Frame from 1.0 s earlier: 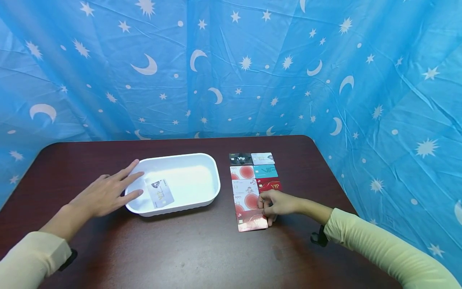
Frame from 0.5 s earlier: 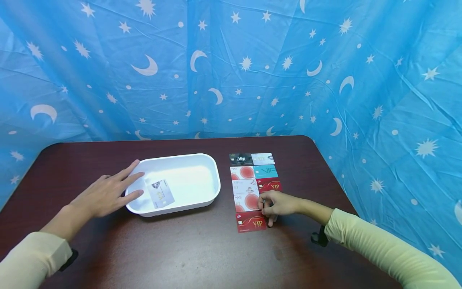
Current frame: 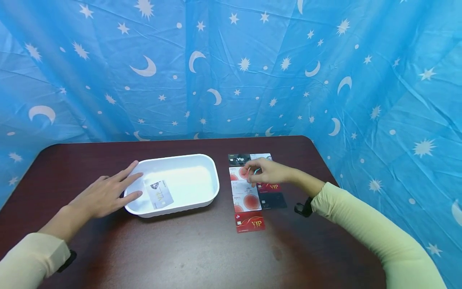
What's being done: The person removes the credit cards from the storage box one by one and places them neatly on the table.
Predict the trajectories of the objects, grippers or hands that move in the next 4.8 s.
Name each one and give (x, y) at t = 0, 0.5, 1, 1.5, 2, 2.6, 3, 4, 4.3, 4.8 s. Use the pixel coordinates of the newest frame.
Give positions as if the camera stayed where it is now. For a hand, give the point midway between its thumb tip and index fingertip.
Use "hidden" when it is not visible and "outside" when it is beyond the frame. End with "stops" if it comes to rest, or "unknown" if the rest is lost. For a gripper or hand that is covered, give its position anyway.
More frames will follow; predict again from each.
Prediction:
silver-white VIP card: (160, 194) (160, 194) (160, 194) (160, 194) (160, 194) (159, 194) (161, 194) (166, 194) (167, 194) (173, 192)
right hand: (240, 180) (196, 165) (167, 171) (157, 175) (146, 183) (143, 187) (145, 189) (150, 188) (155, 186) (165, 183)

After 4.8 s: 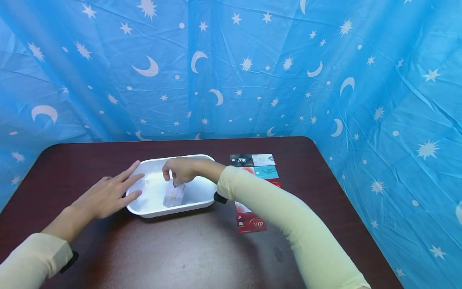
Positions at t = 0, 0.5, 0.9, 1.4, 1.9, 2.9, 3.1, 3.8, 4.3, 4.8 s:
silver-white VIP card: (175, 193) (181, 194) (186, 193) (199, 190) (215, 186) (259, 189) (268, 195) (281, 210) (282, 216) hidden
right hand: (167, 183) (180, 184) (186, 184) (200, 180) (217, 176) (263, 182) (272, 189) (284, 202) (286, 210) unknown

